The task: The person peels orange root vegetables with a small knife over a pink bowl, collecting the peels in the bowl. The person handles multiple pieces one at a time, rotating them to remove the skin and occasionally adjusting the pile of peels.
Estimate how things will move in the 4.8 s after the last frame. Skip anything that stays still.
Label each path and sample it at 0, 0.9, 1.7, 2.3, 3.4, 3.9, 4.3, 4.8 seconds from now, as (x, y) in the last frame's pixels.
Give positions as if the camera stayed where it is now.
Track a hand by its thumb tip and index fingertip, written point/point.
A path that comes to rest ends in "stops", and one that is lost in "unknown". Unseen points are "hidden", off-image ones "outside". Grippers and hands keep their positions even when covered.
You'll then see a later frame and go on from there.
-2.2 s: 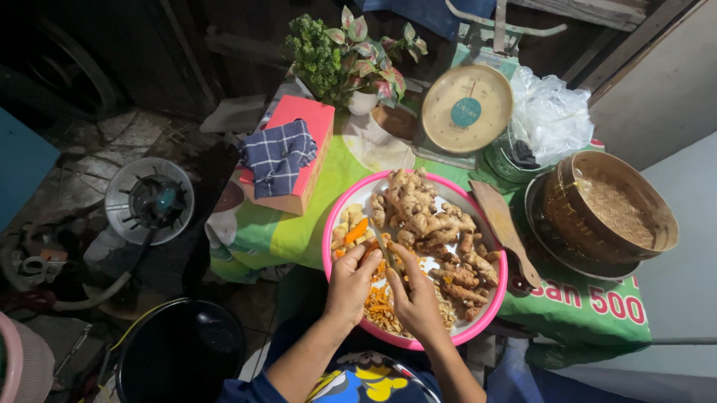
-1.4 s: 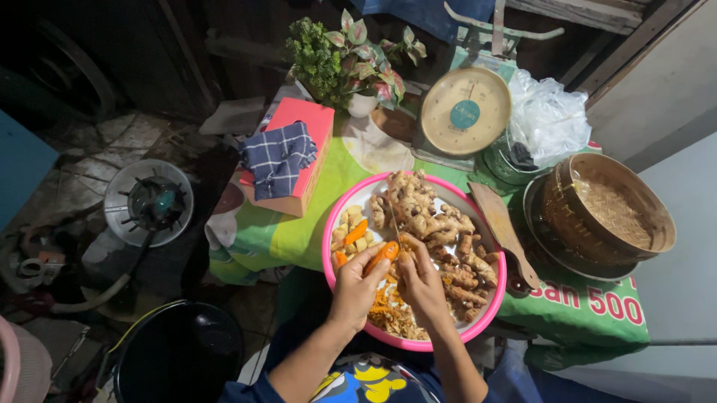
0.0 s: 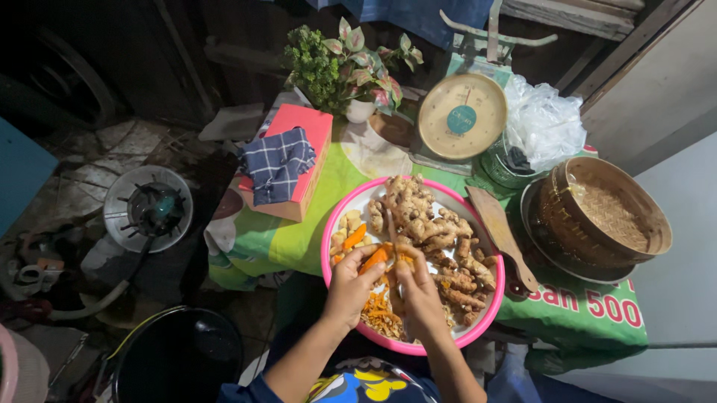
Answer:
small knife: (394, 246) (412, 267) (391, 260) (392, 261) (410, 278) (412, 262) (404, 260) (416, 270)
left hand: (385, 264)/(384, 248) (376, 251)/(383, 244) (383, 263)/(380, 251) (381, 259)/(383, 249) (378, 255)/(387, 244) (384, 260)/(386, 244) (371, 255)/(381, 249) (373, 258)/(381, 246)
right hand: (400, 265)/(395, 250) (414, 267)/(411, 249) (396, 278)/(399, 252) (395, 278)/(397, 249) (414, 263)/(400, 267) (392, 276)/(396, 257) (401, 282)/(404, 260) (407, 278)/(409, 254)

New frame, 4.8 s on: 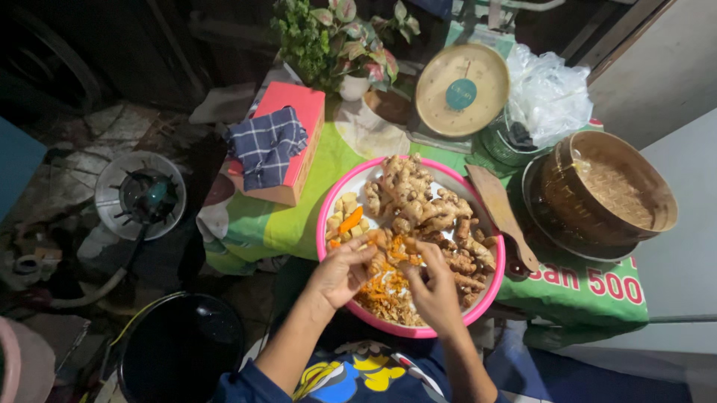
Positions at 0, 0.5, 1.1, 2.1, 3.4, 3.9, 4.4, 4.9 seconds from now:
small knife: (414, 257) (366, 284) (363, 278) (365, 271) (345, 212) (284, 147) (281, 149) (243, 179)
orange turmeric root: (379, 245) (353, 235) (355, 238) (359, 236) (298, 230) (245, 208) (244, 199) (216, 204)
left hand: (370, 245)/(379, 232) (347, 220)/(359, 213) (348, 220)/(358, 211) (351, 228)/(362, 217) (296, 223)/(299, 207) (238, 206)/(234, 191) (244, 197)/(235, 180) (217, 216)/(202, 189)
right hand: (405, 266)/(407, 241) (373, 300)/(373, 266) (372, 297)/(369, 264) (372, 292)/(370, 262) (334, 229)/(341, 221) (273, 164)/(278, 147) (279, 163)/(281, 144) (255, 186)/(246, 174)

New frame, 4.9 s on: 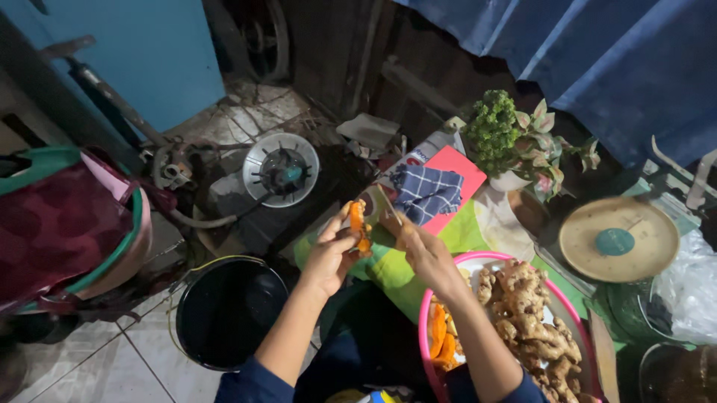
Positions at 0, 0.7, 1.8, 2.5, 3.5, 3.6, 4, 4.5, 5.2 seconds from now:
small knife: (395, 218) (418, 319) (468, 349) (503, 381) (482, 378) (475, 375) (475, 374) (470, 371) (505, 395)
orange turmeric root: (358, 225) (411, 283) (467, 328) (466, 339) (469, 326) (470, 326) (472, 327) (471, 332) (473, 335)
left hand: (356, 235)/(353, 206) (402, 307)/(408, 256) (459, 341)/(469, 304) (462, 341)/(467, 314) (459, 341)/(468, 310) (460, 344)/(466, 300) (465, 342)/(468, 298) (461, 346)/(466, 306) (469, 340)/(471, 307)
right hand: (407, 230)/(397, 214) (425, 342)/(423, 305) (469, 364)/(475, 339) (498, 369)/(492, 369) (484, 400)/(491, 366) (480, 400)/(485, 368) (480, 398)/(482, 367) (473, 391)/(479, 366) (529, 390)/(496, 375)

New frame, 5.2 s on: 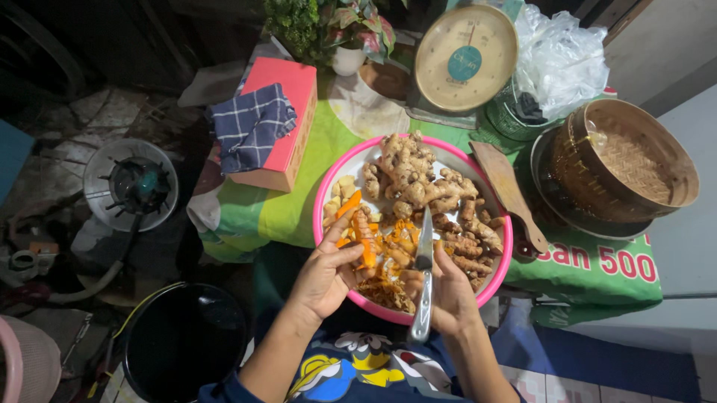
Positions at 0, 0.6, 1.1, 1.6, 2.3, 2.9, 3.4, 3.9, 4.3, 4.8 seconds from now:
small knife: (423, 269) (378, 267) (379, 266) (382, 264) (382, 260) (412, 261) (386, 264) (380, 264) (379, 258) (405, 258)
orange turmeric root: (364, 238) (367, 234) (372, 242) (374, 246) (374, 250) (372, 247) (369, 247) stops
left hand: (357, 248)/(355, 211) (356, 260)/(361, 213) (363, 262)/(369, 223) (366, 258)/(377, 224) (364, 259)/(377, 232) (364, 251)/(369, 219) (360, 257)/(367, 227) (361, 257)/(367, 232) (364, 255)/(371, 239) (362, 254)/(368, 232)
right hand: (443, 252)/(409, 256) (388, 290)/(386, 258) (387, 284)/(384, 255) (389, 280)/(385, 251) (388, 273)/(386, 252) (420, 259)/(409, 254) (391, 278)/(390, 244) (385, 277)/(383, 249) (383, 272)/(384, 249) (406, 254)/(397, 250)

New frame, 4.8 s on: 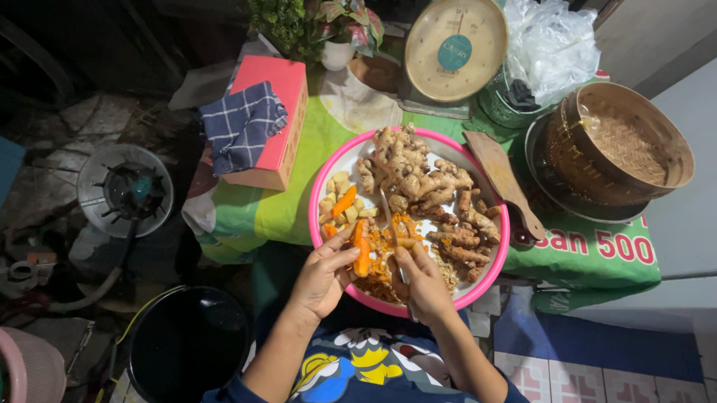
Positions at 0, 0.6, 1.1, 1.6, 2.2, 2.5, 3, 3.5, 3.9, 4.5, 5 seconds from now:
small knife: (398, 252) (372, 255) (377, 251) (386, 249) (400, 251) (394, 246) (372, 262) (373, 259) (376, 256) (398, 256) (379, 260)
right hand: (399, 247)/(390, 244) (379, 271)/(377, 239) (380, 261)/(379, 229) (388, 250)/(378, 234) (404, 245)/(392, 252) (399, 252)/(395, 236) (381, 277)/(377, 247) (378, 270)/(378, 247) (379, 266)/(378, 244) (405, 252)/(391, 243) (385, 275)/(383, 244)

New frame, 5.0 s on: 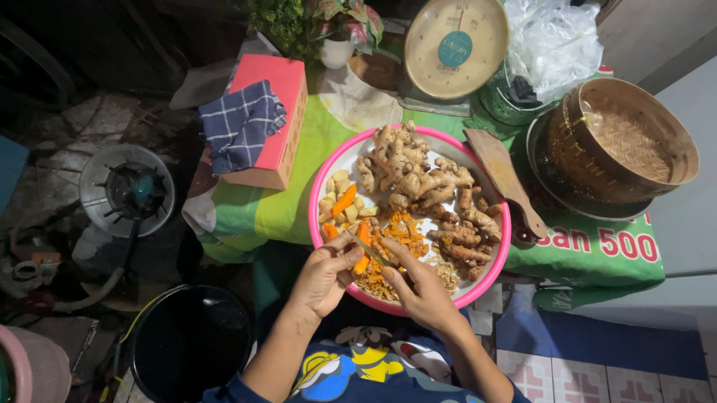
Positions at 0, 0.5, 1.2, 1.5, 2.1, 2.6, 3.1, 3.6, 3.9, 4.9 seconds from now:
small knife: (380, 259) (380, 247) (395, 253) (404, 251) (375, 264) (375, 257) (373, 251) (393, 258) (409, 256) (380, 256)
orange turmeric root: (362, 249) (370, 260) (368, 259) (361, 258) (356, 255) (357, 259) (361, 264) (365, 264) (368, 263) (355, 266)
left hand: (358, 248)/(367, 227) (367, 254)/(375, 236) (364, 259)/(370, 235) (358, 253)/(366, 230) (350, 250)/(360, 233) (356, 252)/(363, 240) (360, 254)/(361, 251) (358, 255)/(369, 251) (358, 255)/(375, 246) (360, 252)/(365, 259)
right hand: (386, 274)/(384, 243) (385, 262)/(385, 241) (403, 254)/(390, 235) (407, 248)/(394, 255) (380, 276)/(375, 243) (381, 269)/(379, 240) (379, 264)/(380, 241) (404, 258)/(391, 242) (420, 250)/(403, 230) (388, 272)/(384, 243)

